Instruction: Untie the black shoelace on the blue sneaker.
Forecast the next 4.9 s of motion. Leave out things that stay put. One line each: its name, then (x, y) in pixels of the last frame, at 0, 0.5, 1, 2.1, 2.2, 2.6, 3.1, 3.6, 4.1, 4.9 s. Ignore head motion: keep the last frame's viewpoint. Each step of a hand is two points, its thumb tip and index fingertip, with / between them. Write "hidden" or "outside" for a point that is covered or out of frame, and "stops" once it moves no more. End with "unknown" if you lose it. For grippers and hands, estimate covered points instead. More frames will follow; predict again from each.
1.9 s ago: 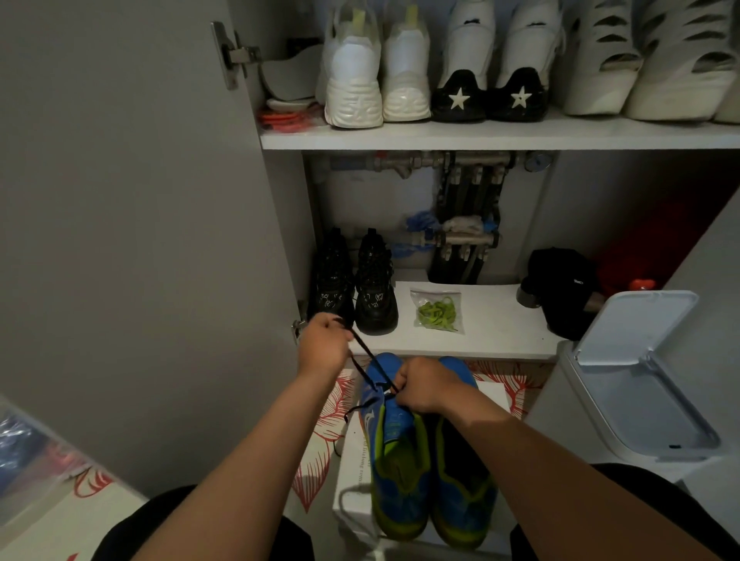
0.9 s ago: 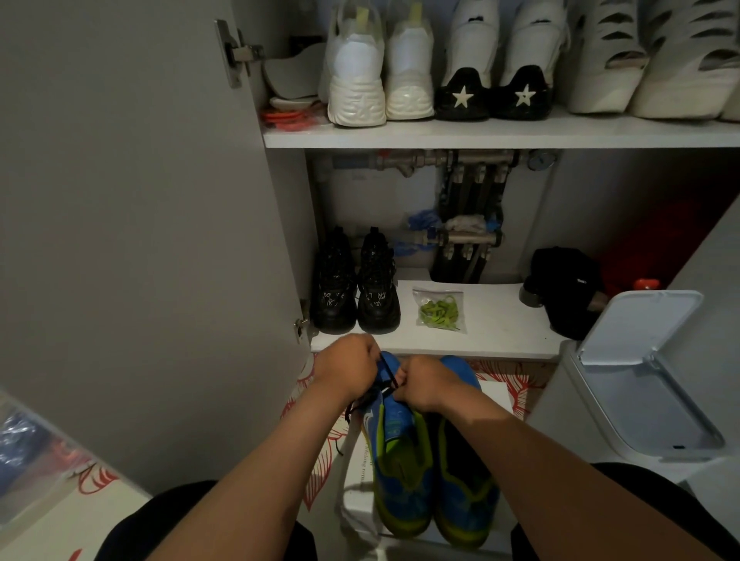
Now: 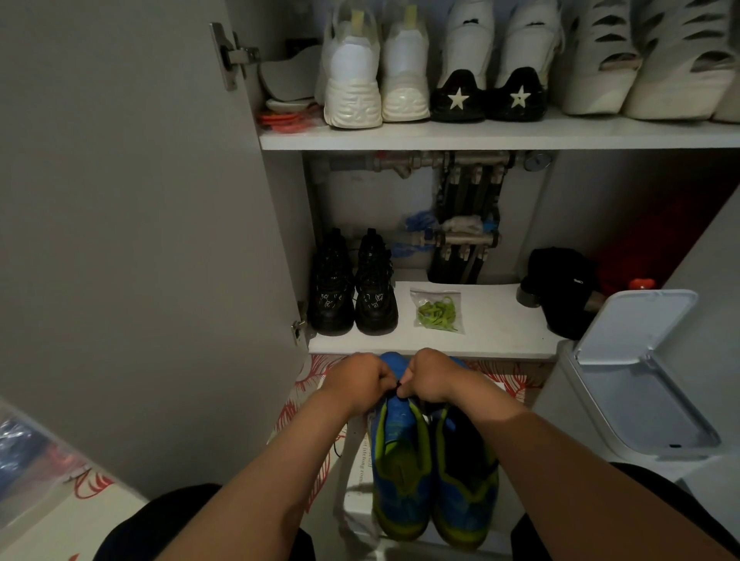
black shoelace: (393, 391) (365, 397) (384, 384) (396, 370) (400, 368) (393, 377) (396, 357) (387, 362) (397, 354) (395, 354)
left hand: (392, 381)/(392, 387) (341, 330)/(342, 346) (392, 391)/(382, 399) (381, 400)/(382, 398) (383, 398)/(383, 400) (392, 390)/(386, 398) (390, 388)/(380, 398) (396, 336)/(392, 349) (392, 384)/(392, 392) (392, 361)/(392, 352)
right hand: (400, 394)/(405, 388) (409, 395)/(403, 390) (400, 390)/(391, 385) (414, 355)/(406, 354) (421, 347)/(415, 347) (397, 383)/(384, 373) (422, 335)/(412, 332) (383, 385)/(390, 390) (403, 327)/(403, 342) (389, 375)/(399, 381)

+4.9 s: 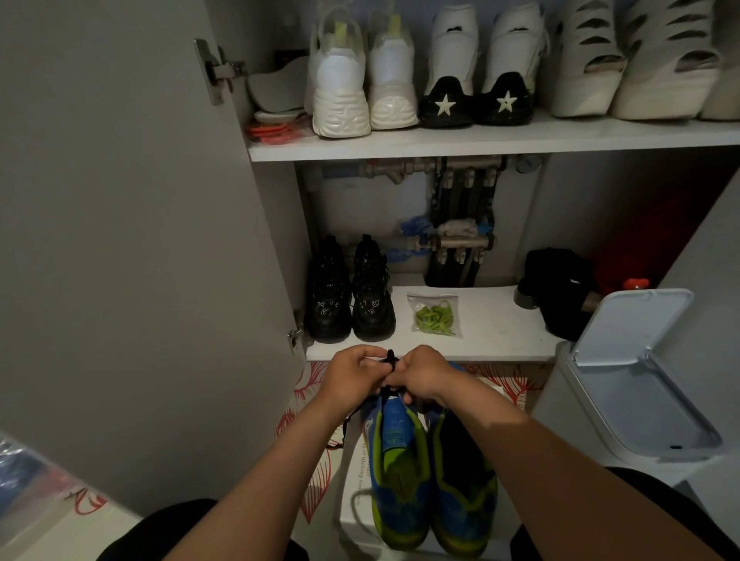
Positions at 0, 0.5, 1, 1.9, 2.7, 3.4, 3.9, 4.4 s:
black shoelace: (391, 361) (410, 351) (399, 392) (394, 397) (381, 401) (375, 400) (378, 387) (387, 387)
blue sneaker with green trim: (399, 456) (398, 454) (399, 454) (399, 462) (397, 470) stops
left hand: (387, 369)/(388, 359) (389, 394)/(389, 381) (387, 388)/(394, 389) (381, 382)/(381, 387) (375, 402)/(380, 396) (378, 380)/(380, 388) (365, 366)/(368, 373) (382, 367)/(379, 355)
right hand: (385, 382)/(395, 388) (417, 343)/(420, 355) (418, 382)/(401, 357) (401, 409)/(402, 390) (399, 398)/(396, 404) (383, 375)/(389, 359) (393, 399)/(398, 404) (378, 363)/(374, 374)

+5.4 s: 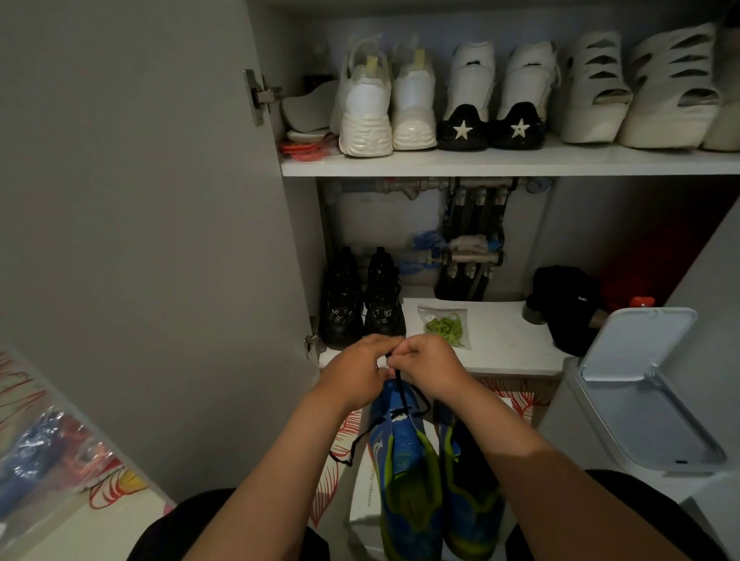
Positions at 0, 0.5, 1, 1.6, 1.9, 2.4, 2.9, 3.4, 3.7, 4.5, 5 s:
black shoelace: (400, 387) (386, 369) (402, 380) (391, 392) (381, 366) (369, 420) (370, 396) (376, 413) (351, 448) (403, 410) (412, 389)
left hand: (391, 367)/(407, 332) (368, 344)/(386, 352) (365, 352)/(381, 305) (379, 360)/(382, 373) (348, 324)/(357, 335) (380, 374)/(404, 360) (346, 367)/(349, 367) (365, 385)/(371, 378) (402, 413)/(394, 404) (399, 421)/(396, 406) (402, 419)/(402, 399)
right hand: (388, 364)/(390, 368) (393, 395)/(401, 402) (394, 360)/(399, 377) (385, 367)/(388, 383) (395, 395)/(403, 407) (389, 384)/(392, 398) (414, 422)/(394, 405) (411, 409)/(399, 406) (410, 406)/(405, 407) (414, 409)/(395, 397) (434, 383)/(430, 365)

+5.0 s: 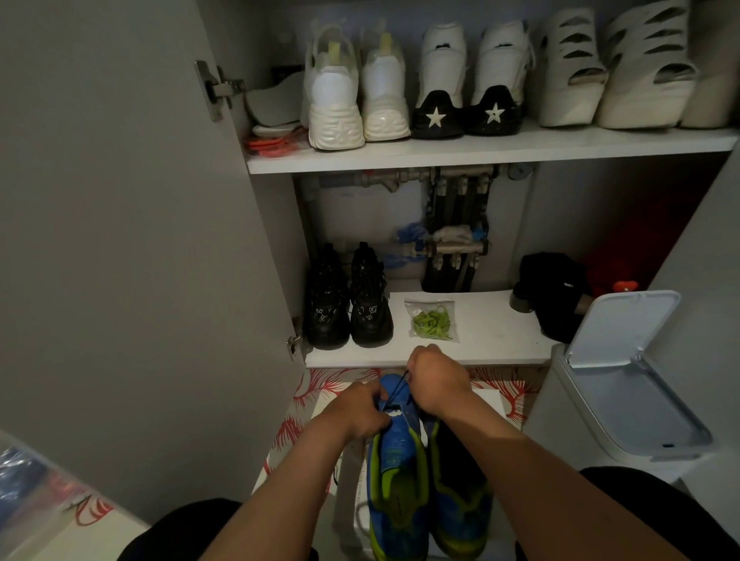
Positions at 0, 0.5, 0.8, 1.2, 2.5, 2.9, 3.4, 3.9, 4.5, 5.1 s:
black shoelace: (398, 387) (393, 397) (391, 409) (400, 372) (396, 356) (401, 356) (392, 362) (405, 361) hidden hidden
left hand: (388, 419)/(388, 398) (389, 406)/(385, 415) (393, 406)/(388, 412) (390, 415)/(381, 414) (382, 380)/(393, 380) (394, 394)/(380, 402) (395, 374)/(396, 385) (390, 417)/(392, 395) (391, 401)/(395, 401) (386, 403)/(395, 398)
right hand: (419, 380)/(415, 362) (403, 394)/(382, 372) (395, 402)/(398, 402) (424, 345)/(415, 347) (403, 359)/(409, 374) (411, 339)/(411, 349) (391, 393)/(396, 400) (425, 358)/(427, 367) (418, 403)/(398, 381) (412, 405)/(399, 389)

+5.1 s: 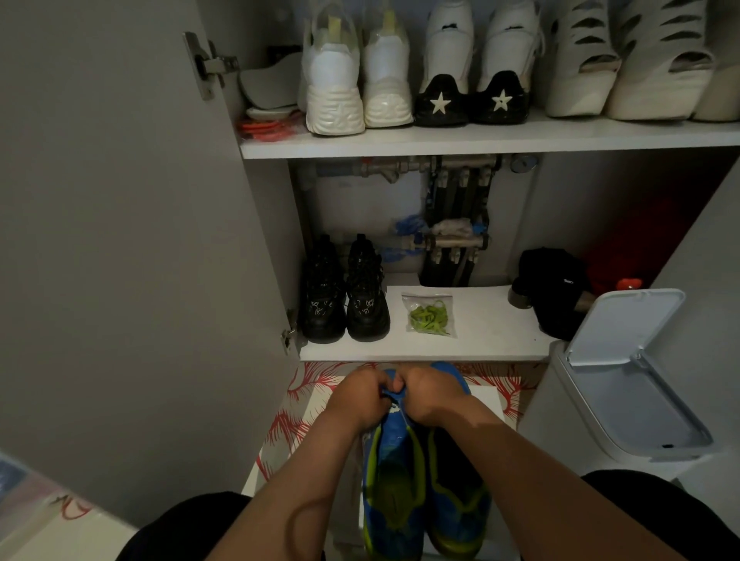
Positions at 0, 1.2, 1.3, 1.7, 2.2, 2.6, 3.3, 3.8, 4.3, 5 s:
black shoelace: hidden (379, 378) (383, 379) (378, 363) (376, 373) (366, 391) (363, 357) (366, 354) (353, 403) (355, 357)
left hand: (382, 399)/(391, 394) (376, 380)/(376, 391) (378, 379)/(381, 383) (381, 358)/(383, 352) (360, 360)/(367, 363) (366, 355)/(386, 351) (350, 349)/(363, 315) (341, 324)/(349, 327) (356, 363)/(377, 330) (303, 314)/(315, 310)
right hand: (409, 401)/(396, 385) (394, 390)/(389, 386) (399, 394)/(397, 394) (384, 360)/(385, 367) (393, 390)/(403, 401) (373, 361)/(378, 378) (376, 371)/(379, 388) (372, 371)/(379, 385) (370, 376)/(375, 392) (376, 384)/(389, 396)

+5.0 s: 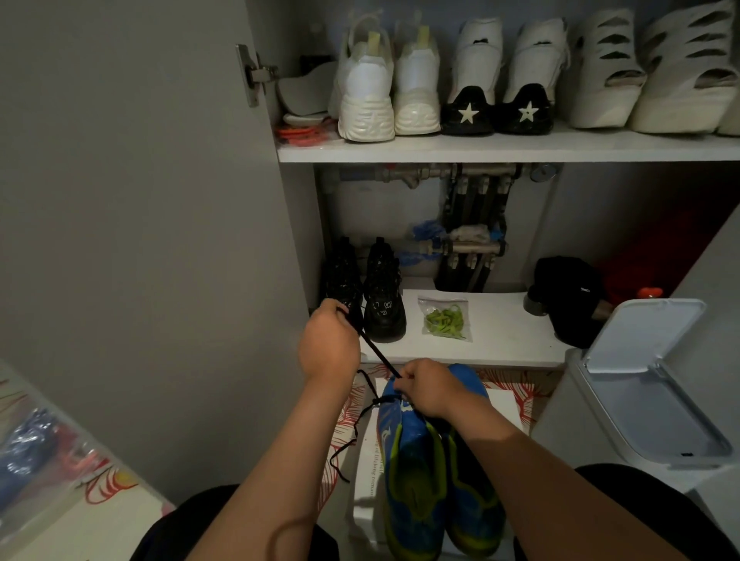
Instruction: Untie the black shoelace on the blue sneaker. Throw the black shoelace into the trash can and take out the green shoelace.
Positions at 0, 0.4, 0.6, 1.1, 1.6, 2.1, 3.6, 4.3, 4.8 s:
black shoelace: (379, 355) (362, 406) (364, 411) (403, 362) (393, 355) (383, 348) (402, 350) (417, 347) (426, 343)
left hand: (330, 311)/(342, 308) (338, 362)/(333, 341) (362, 378)/(371, 350) (405, 379)/(406, 394) (378, 302)/(389, 314) (367, 316)/(376, 326) (391, 320)/(399, 329) (410, 327)/(417, 334) (392, 302)/(386, 319)
right hand: (396, 382)/(409, 395) (403, 401)/(399, 404) (409, 391)/(402, 389) (410, 323)/(404, 327) (384, 388)/(385, 399) (410, 318)/(400, 339) (393, 372)/(402, 388) (414, 366)/(402, 359) (446, 361)/(443, 370)

